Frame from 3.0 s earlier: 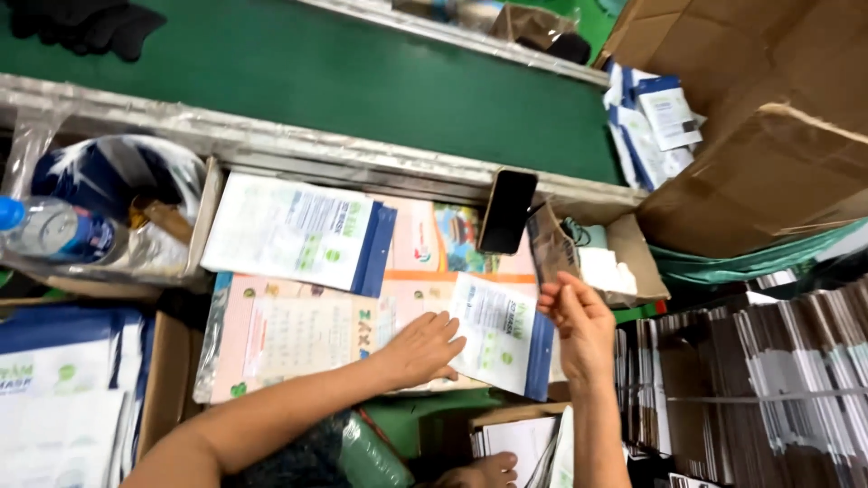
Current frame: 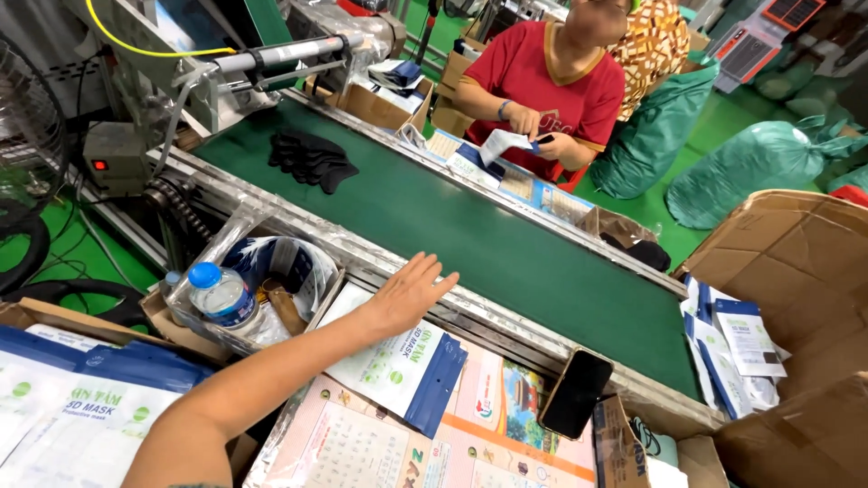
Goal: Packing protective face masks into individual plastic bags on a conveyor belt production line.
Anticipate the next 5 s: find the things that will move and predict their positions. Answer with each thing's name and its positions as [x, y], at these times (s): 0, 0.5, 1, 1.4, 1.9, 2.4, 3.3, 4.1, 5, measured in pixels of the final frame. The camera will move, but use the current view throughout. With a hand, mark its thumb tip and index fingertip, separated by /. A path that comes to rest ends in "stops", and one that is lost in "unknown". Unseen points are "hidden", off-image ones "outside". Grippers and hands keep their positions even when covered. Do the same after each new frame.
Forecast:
bunch of black face masks: [311, 159] [368, 195] [467, 241] [587, 466] [655, 485] [597, 462] outside [634, 481] outside
white and blue mask bag: [393, 361] [393, 361] [393, 361] [393, 361] [393, 361] [393, 361] [393, 361] [403, 353] [475, 450]
left hand: [420, 291]/[452, 273] [395, 233]/[386, 175] [446, 258]/[451, 245] [530, 451]/[543, 444] [487, 430]/[500, 442] [508, 478]/[533, 465] outside/[520, 440] [489, 387]/[477, 369] [512, 462]/[521, 455]

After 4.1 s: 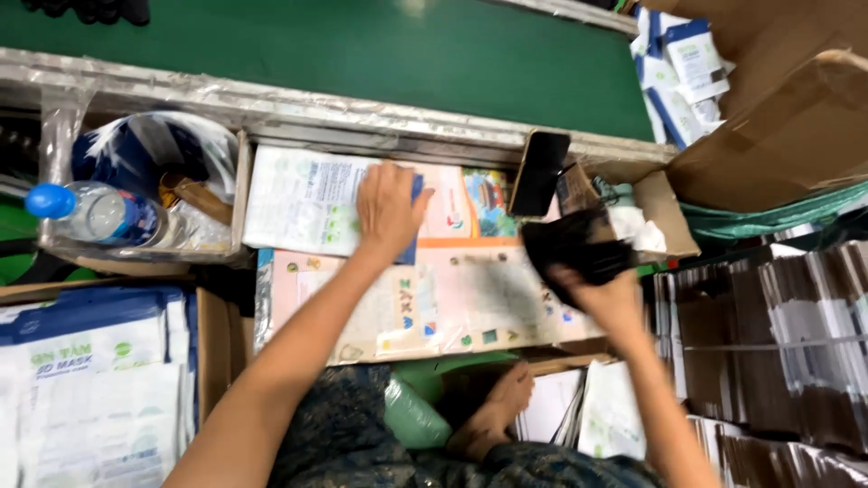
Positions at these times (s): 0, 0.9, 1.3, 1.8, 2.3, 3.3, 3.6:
bunch of black face masks: [576, 253] [521, 287] [515, 303] [501, 300] hidden hidden hidden
white and blue mask bag: [328, 203] [421, 276] [499, 269] [448, 322] [432, 298] [388, 264] [629, 40]
left hand: [434, 205]/[417, 190] [466, 269]/[473, 260] [499, 281]/[518, 236] [484, 354]/[497, 296] [451, 288]/[450, 276] [386, 225]/[388, 229] [325, 202]/[296, 146]
right hand: [553, 273]/[567, 251] [498, 302]/[520, 271] [525, 318]/[537, 292] [485, 335]/[489, 310] [474, 294]/[483, 270] [442, 255]/[454, 255] [650, 137]/[632, 140]

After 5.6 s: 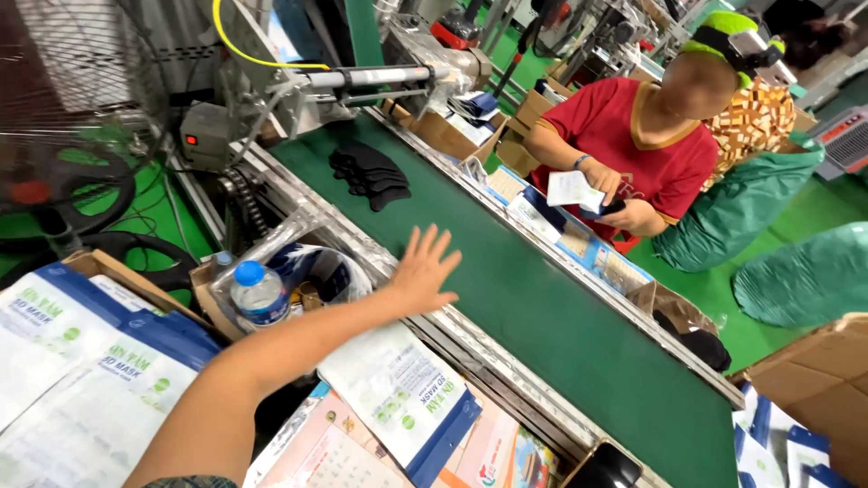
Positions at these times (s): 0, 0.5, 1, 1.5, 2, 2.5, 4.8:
bunch of black face masks: [369, 174] [369, 174] [460, 237] outside outside outside hidden
left hand: [455, 300]/[461, 256] [441, 268]/[452, 218] [439, 248]/[443, 237] [490, 475]/[510, 470] outside outside unknown

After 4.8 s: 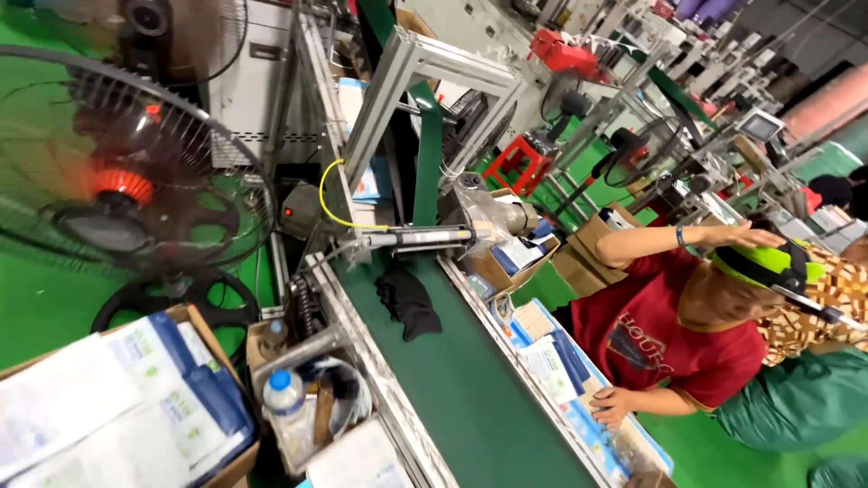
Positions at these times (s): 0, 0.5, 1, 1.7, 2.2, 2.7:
bunch of black face masks: hidden hidden outside outside [401, 467] hidden

